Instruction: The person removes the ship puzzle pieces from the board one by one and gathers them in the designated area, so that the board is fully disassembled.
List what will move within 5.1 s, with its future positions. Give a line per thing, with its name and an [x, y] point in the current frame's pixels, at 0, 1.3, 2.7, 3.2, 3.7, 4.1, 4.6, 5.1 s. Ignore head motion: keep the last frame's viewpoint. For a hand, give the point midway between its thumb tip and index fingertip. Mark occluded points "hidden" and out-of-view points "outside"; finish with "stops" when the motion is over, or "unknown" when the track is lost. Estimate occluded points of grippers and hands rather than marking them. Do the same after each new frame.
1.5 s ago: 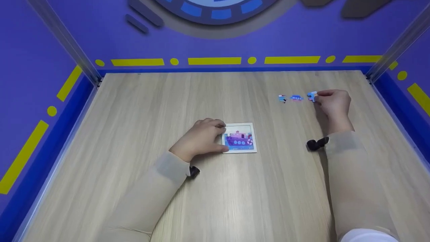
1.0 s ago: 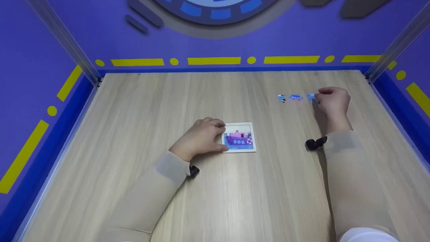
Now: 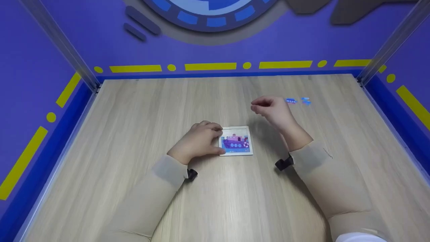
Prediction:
purple ship bow puzzle piece: [226, 141] [227, 141] [227, 142] [227, 142] [228, 142] [229, 131] [258, 113] [287, 101]
right hand: [254, 108] [232, 144] [232, 143] [232, 142] [232, 141] [237, 132] [264, 115] [292, 102]

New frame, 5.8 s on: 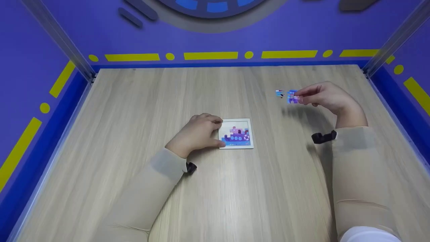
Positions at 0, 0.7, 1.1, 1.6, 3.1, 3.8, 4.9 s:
purple ship bow puzzle piece: [294, 99] [285, 108] [283, 107] [284, 107] hidden hidden [284, 107]
right hand: [298, 100] [289, 108] [289, 109] [289, 108] [264, 102] [249, 118] [241, 135]

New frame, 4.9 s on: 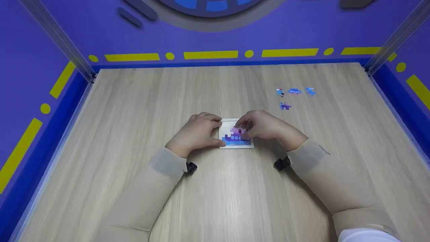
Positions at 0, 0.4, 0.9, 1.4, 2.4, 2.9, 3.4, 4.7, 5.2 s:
pink ship cabin puzzle piece: [236, 132] [236, 132] [236, 132] [237, 131] [236, 131] [236, 131] [236, 130] [251, 121] [279, 113]
right hand: [241, 135] [240, 136] [239, 136] [240, 135] [240, 134] [240, 134] [240, 133] [255, 122] [281, 115]

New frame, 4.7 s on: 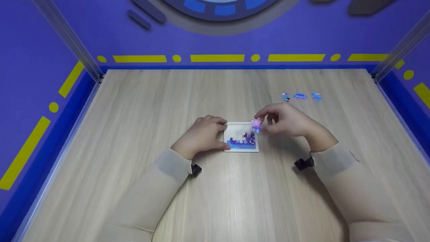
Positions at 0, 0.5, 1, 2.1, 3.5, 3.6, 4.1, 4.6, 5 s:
pink ship cabin puzzle piece: [257, 125] [285, 118] [298, 112] [307, 110] stops
right hand: [261, 126] [287, 120] [301, 115] [311, 114] [309, 114] [309, 114] [304, 107] [274, 106] [256, 121]

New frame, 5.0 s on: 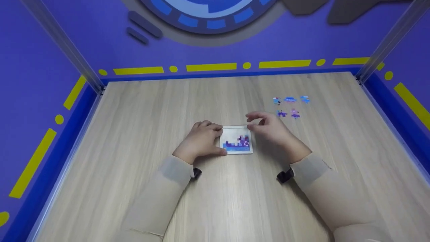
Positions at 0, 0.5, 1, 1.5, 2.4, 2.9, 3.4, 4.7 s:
pink and purple ship stern puzzle piece: [244, 139] [244, 139] [243, 140] [243, 139] [243, 138] [256, 123] [263, 116] [308, 97]
right hand: [249, 124] [246, 139] [246, 142] [245, 141] [246, 141] [260, 126] [265, 117] [315, 96]

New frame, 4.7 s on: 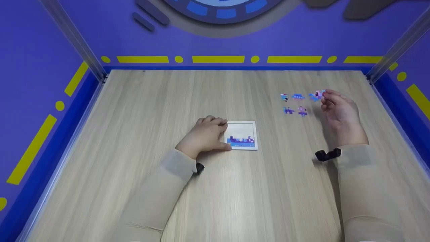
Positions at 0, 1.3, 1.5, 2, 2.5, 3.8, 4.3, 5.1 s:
pink and purple ship stern puzzle piece: [319, 95] [317, 111] stops
right hand: [325, 94] [322, 112] [323, 112] [324, 111] [321, 105] [255, 103] [240, 123] [234, 142]

